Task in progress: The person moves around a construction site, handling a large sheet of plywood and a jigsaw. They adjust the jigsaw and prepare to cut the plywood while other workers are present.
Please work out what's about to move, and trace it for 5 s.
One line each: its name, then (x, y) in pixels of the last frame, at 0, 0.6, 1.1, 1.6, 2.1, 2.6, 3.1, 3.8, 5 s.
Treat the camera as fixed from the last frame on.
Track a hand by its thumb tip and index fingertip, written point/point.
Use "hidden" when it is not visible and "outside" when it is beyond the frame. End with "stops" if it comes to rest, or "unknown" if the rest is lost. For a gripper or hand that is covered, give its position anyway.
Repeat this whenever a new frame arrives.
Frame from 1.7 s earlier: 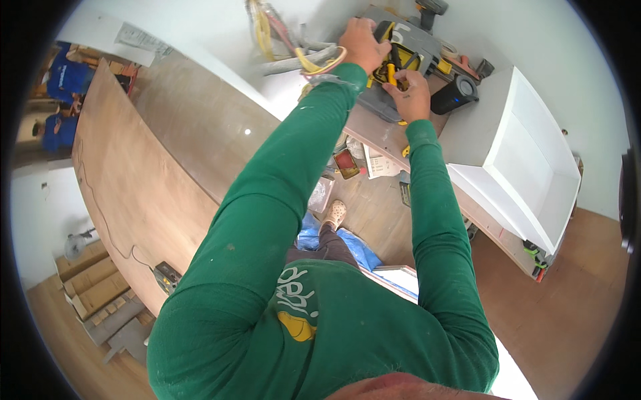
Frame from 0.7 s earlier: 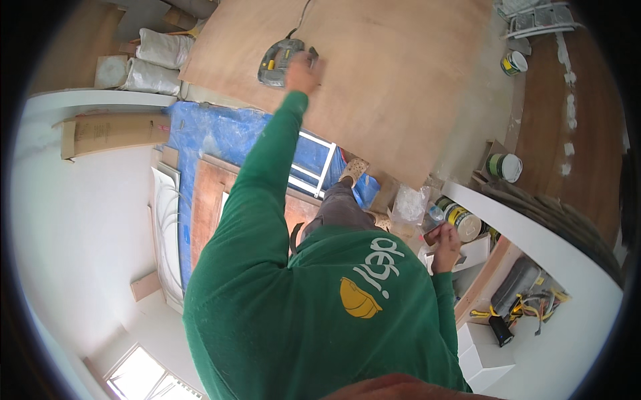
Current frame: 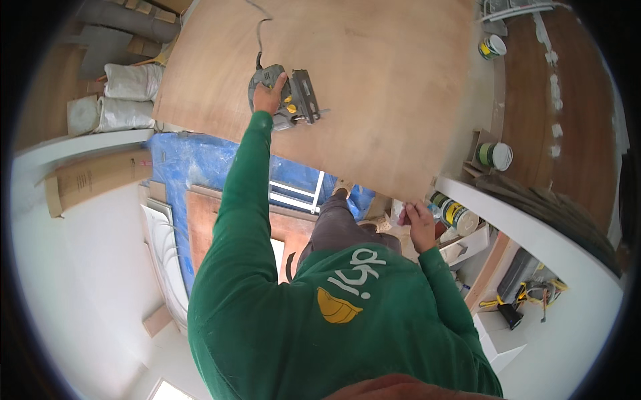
grey and yellow corded jigsaw: (285, 97) (456, 177) (530, 201) (546, 207) (544, 219) (539, 222) (533, 223) (507, 230) (490, 239)
small metal hex key: hidden hidden hidden hidden hidden hidden hidden (535, 279) (522, 258)
left hand: (284, 73)/(269, 85) (447, 158)/(462, 153) (537, 163)/(543, 183) (563, 178)/(560, 206) (562, 188)/(558, 221) (556, 197)/(552, 223) (549, 200)/(545, 225) (528, 205)/(524, 222) (513, 214)/(504, 221)
right hand: (408, 205)/(403, 208) (495, 197)/(490, 193) (524, 247)/(521, 241) (538, 255)/(535, 248) (533, 260)/(530, 253) (528, 263)/(526, 256) (521, 266)/(519, 261) (530, 287)/(536, 276) (512, 278)/(522, 265)

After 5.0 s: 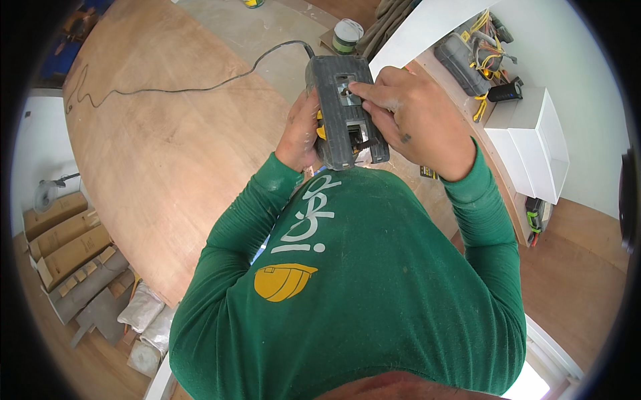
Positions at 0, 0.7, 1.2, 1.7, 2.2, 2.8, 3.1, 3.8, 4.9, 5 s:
grey and yellow corded jigsaw: (345, 110) (340, 115) (339, 119) (340, 125) (342, 124) (336, 121) (330, 114) (318, 107) (315, 112) (314, 112)
small metal hex key: (350, 90) (349, 94) (364, 100) (374, 92) (345, 101) (362, 102) (361, 113) (351, 120) (340, 124) (343, 126)
left hand: (315, 82)/(337, 85) (312, 89)/(340, 90) (314, 94)/(341, 92) (312, 98)/(339, 97) (316, 95)/(336, 91) (316, 99)/(319, 89) (307, 98)/(310, 83) (300, 102)/(299, 82) stops
right hand: (374, 108)/(359, 92) (367, 100)/(369, 95) (377, 80)/(366, 74) (385, 91)/(373, 78) (357, 105)/(357, 94) (382, 114)/(378, 102) (382, 118)/(382, 109) (367, 135)/(369, 125) (357, 144)/(359, 135) (357, 146)/(360, 136)

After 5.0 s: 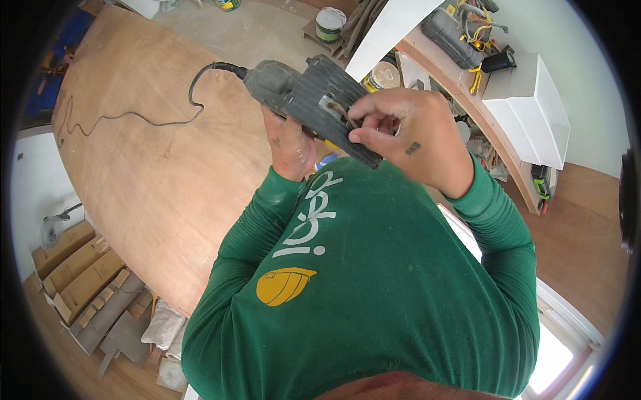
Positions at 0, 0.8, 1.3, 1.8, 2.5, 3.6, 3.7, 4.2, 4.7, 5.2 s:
grey and yellow corded jigsaw: (312, 105) (327, 120) (332, 125) (331, 126) (332, 124) (339, 131) (333, 130) (302, 107) (331, 127) (352, 118)
small metal hex key: (346, 116) (352, 122) (353, 130) (356, 128) hidden (362, 101) (377, 61) (440, 97) hidden hidden
left hand: (299, 99)/(289, 80) (296, 103)/(311, 93) (318, 124)/(320, 102) (322, 130)/(319, 102) (328, 129)/(321, 98) (318, 123)/(324, 100) (302, 115)/(317, 100) (285, 96)/(302, 93) (319, 114)/(325, 113) (341, 107)/(344, 106)
right hand: (364, 135)/(365, 124) (374, 126)/(380, 116) (373, 149)/(377, 144) (374, 148)/(376, 142) (383, 156)/(382, 149) (388, 109)/(403, 104) (399, 92)/(407, 85) (449, 100)/(442, 100) (467, 23)/(461, 22) (461, 27)/(458, 29)

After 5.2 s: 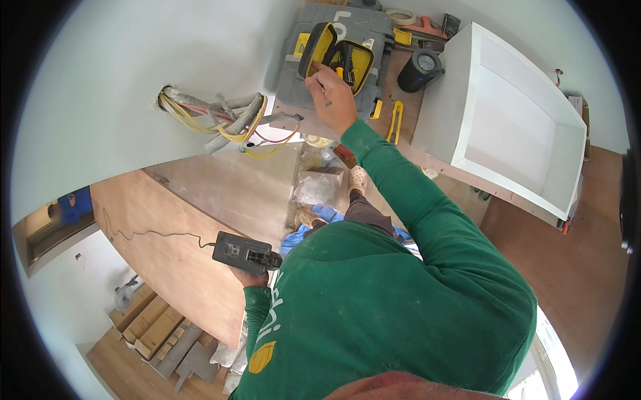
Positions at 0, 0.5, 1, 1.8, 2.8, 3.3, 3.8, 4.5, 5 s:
grey and yellow corded jigsaw: (245, 253) (249, 246) (250, 242) (244, 246) (226, 279) (230, 269) (254, 287) (270, 265) (273, 264)
left hand: (230, 253)/(238, 243) (233, 245)/(243, 236) (234, 242)/(247, 232) (237, 248)/(241, 235) (225, 274)/(226, 269) (241, 277)/(257, 257) (260, 290)/(270, 272) (275, 255)/(279, 245) (262, 266)/(263, 264)
right hand: (307, 82)/(311, 83) (304, 97)/(308, 92) (333, 102)/(338, 100) (351, 114)/(359, 100) (246, 291)/(216, 277) (230, 291)/(212, 271) (271, 303)/(245, 275) (283, 283)/(262, 251) (286, 284)/(274, 254)

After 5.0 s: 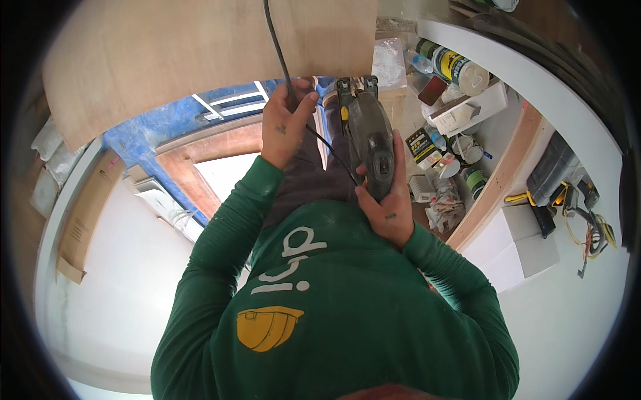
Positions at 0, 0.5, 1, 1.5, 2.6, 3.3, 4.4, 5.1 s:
grey and yellow corded jigsaw: (367, 135) (346, 128) (345, 130) (346, 127) (348, 124) (372, 140) (459, 86) (535, 362)
left hand: (314, 94)/(307, 89) (307, 89)/(301, 80) (299, 71)/(295, 64) (300, 71)/(295, 64) (302, 73)/(297, 67) (300, 104)/(278, 104) (360, 130)/(474, 67) unknown
right hand: (363, 191)/(395, 134) (336, 183)/(378, 131) (335, 183)/(375, 133) (336, 177)/(376, 127) (337, 171)/(379, 121) (365, 195)/(405, 143) (381, 243)/(455, 283) (390, 378)/(513, 323)

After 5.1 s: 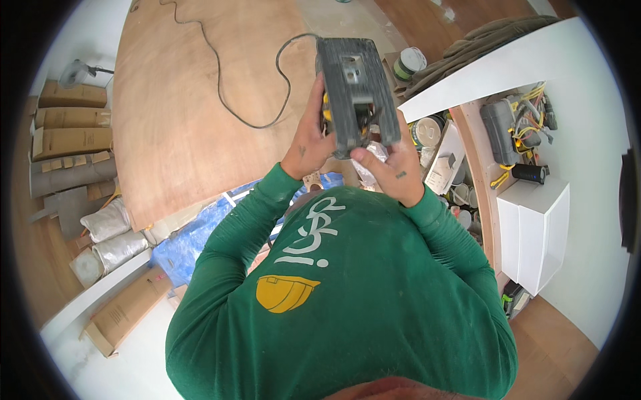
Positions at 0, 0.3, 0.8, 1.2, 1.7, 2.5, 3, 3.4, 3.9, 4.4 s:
grey and yellow corded jigsaw: (357, 98) (384, 91) (401, 80) (400, 74) (415, 83) (371, 125) (246, 106) (251, 111) (265, 114) (359, 109)
left hand: (356, 133)/(333, 70) (357, 65)/(368, 55) (363, 37)/(386, 45) (360, 43)/(379, 45) (373, 53)/(389, 53) (345, 116)/(348, 113) (255, 103)/(233, 91) (262, 115)/(236, 106) (267, 110)/(243, 103) (514, 166)/(525, 141)
right hand: (353, 152)/(363, 110) (359, 114)/(385, 61) (369, 86)/(395, 41) (369, 91)/(393, 43) (381, 98)/(404, 53) (395, 172)/(399, 139) (402, 251)/(402, 258) (409, 233)/(414, 234) (511, 184)/(512, 174) (564, 196)/(568, 186)

